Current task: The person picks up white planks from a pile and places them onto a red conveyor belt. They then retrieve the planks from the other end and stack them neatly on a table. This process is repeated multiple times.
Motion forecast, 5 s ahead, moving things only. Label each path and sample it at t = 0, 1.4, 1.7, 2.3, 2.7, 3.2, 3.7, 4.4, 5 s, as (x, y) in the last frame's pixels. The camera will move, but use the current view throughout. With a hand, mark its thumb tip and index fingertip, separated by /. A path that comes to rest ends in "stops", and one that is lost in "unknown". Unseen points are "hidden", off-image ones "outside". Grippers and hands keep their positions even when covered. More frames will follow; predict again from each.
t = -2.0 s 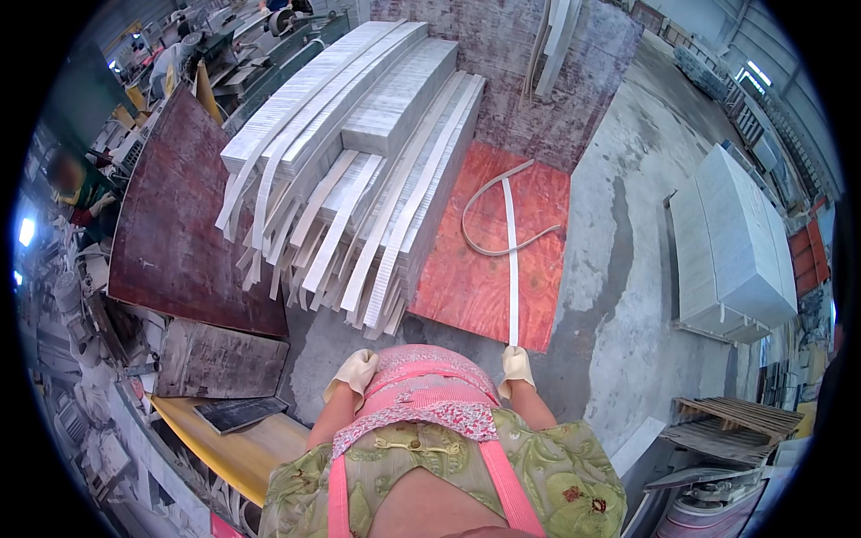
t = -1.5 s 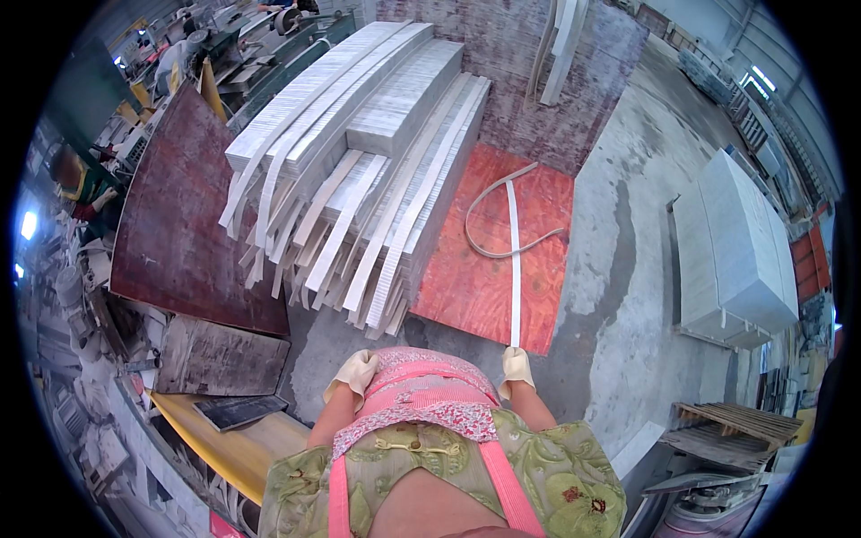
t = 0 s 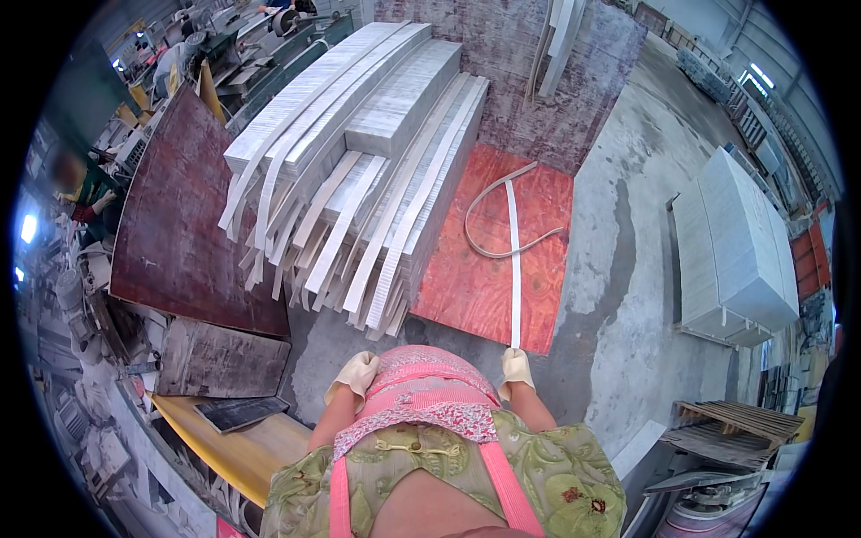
bunch of small white marble tiles: hidden hidden hidden hidden hidden (240, 537) (240, 537) (240, 537) outside
left hand: (377, 358)/(377, 365) (378, 354)/(377, 361) (386, 351)/(385, 360) (407, 342)/(404, 349) (424, 360)/(419, 364) (365, 430)/(369, 429) (246, 499)/(254, 492) outside outside
right hand: (510, 350)/(505, 355) (506, 344)/(502, 350) (512, 346)/(507, 354) (526, 346)/(521, 351) (529, 360)/(534, 360) (476, 331)/(475, 336) (367, 388)/(369, 386) outside outside/(197, 536)

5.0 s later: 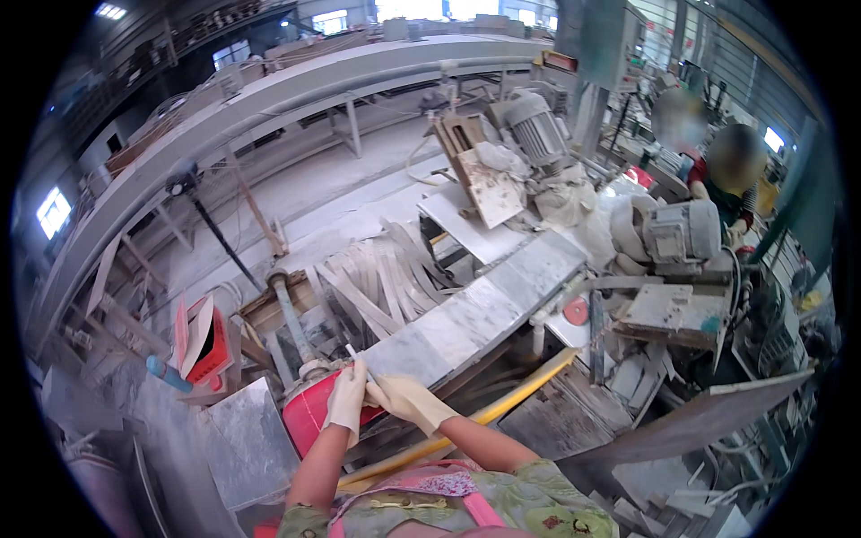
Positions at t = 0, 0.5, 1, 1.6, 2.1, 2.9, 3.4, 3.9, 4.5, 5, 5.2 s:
bunch of small white marble tiles: (361, 367) (363, 383) (345, 392) (371, 375) (379, 352) (403, 339) (411, 340) (402, 333) (406, 339) stops
left hand: (358, 360)/(369, 375) (344, 388)/(347, 389) (309, 393)/(323, 396) (359, 381)/(345, 383) (383, 367)/(373, 357) (413, 348)/(392, 344) (432, 335)/(399, 341) (439, 330)/(403, 327) (434, 331)/(398, 323) (431, 335)/(382, 321) (432, 336)/(384, 323)
right hand: (368, 387)/(374, 387) (353, 408)/(359, 392) (358, 397)/(367, 373) (379, 387)/(396, 357) (391, 365)/(396, 367) (435, 351)/(435, 345) (460, 341)/(469, 317) (448, 343)/(440, 346) (491, 306)/(490, 312) (470, 322)/(483, 298) (498, 311)/(511, 289)

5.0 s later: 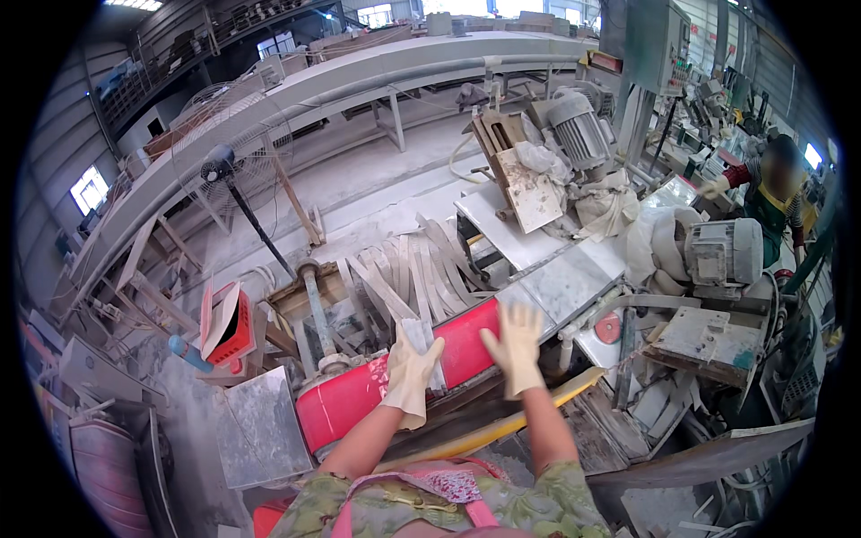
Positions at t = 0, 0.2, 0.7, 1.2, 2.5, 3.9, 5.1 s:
bunch of small white marble tiles: (421, 344) (420, 349) (416, 342) (419, 338) (396, 368) (373, 374) (391, 384)
left hand: (440, 345)/(392, 326) (441, 346)/(395, 327) (440, 341)/(393, 323) (441, 339)/(394, 319) (391, 395)/(384, 334) (372, 379)/(335, 340) (394, 416)/(398, 384)
right hand: (485, 334)/(502, 309) (516, 324)/(533, 301) (454, 346)/(449, 345) (541, 300)/(558, 284) (352, 411)/(378, 397) (400, 358)/(402, 340) outside/(505, 527)

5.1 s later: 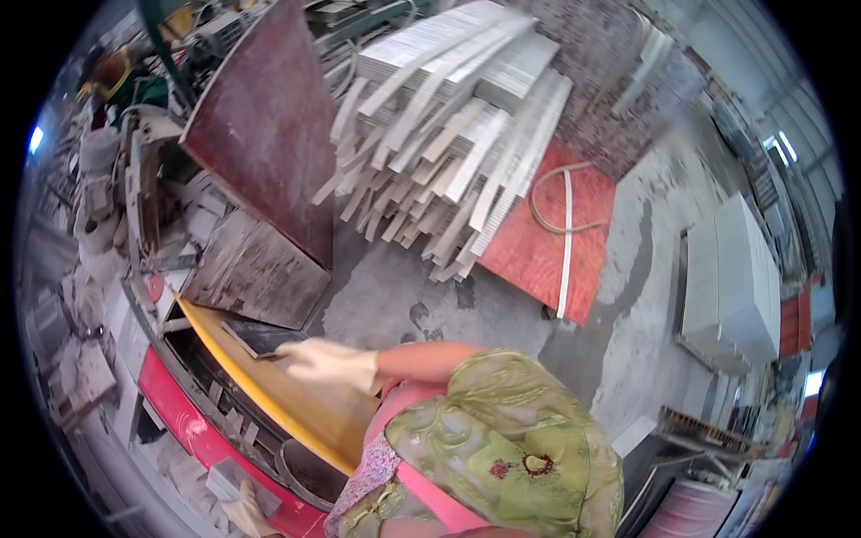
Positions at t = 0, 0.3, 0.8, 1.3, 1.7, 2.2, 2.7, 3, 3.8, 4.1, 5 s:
bunch of small white marble tiles: (242, 487) (252, 462) (476, 136) (525, 77) (521, 73) (515, 76) (505, 72) stops
long white foam strip: hidden hidden (427, 95) (427, 95) (427, 95) (427, 95) (427, 95) (427, 95) (492, 52) (487, 62) (493, 55)
left hand: (248, 484)/(231, 484) (275, 449)/(241, 445) (499, 134)/(483, 97) (528, 68)/(543, 60) (525, 66)/(539, 52) (519, 75)/(527, 50) (487, 99)/(484, 99) (497, 91)/(495, 92) (471, 76)/(462, 83) (470, 86)/(462, 95) (474, 73)/(465, 82)
right hand: (297, 371)/(283, 352) (474, 263)/(469, 266) (543, 168)/(532, 177) (582, 140)/(573, 143) (570, 134)/(562, 137) (563, 87)/(560, 90) (532, 59)/(533, 68) (537, 64)/(536, 71) (500, 65)/(501, 50) stops

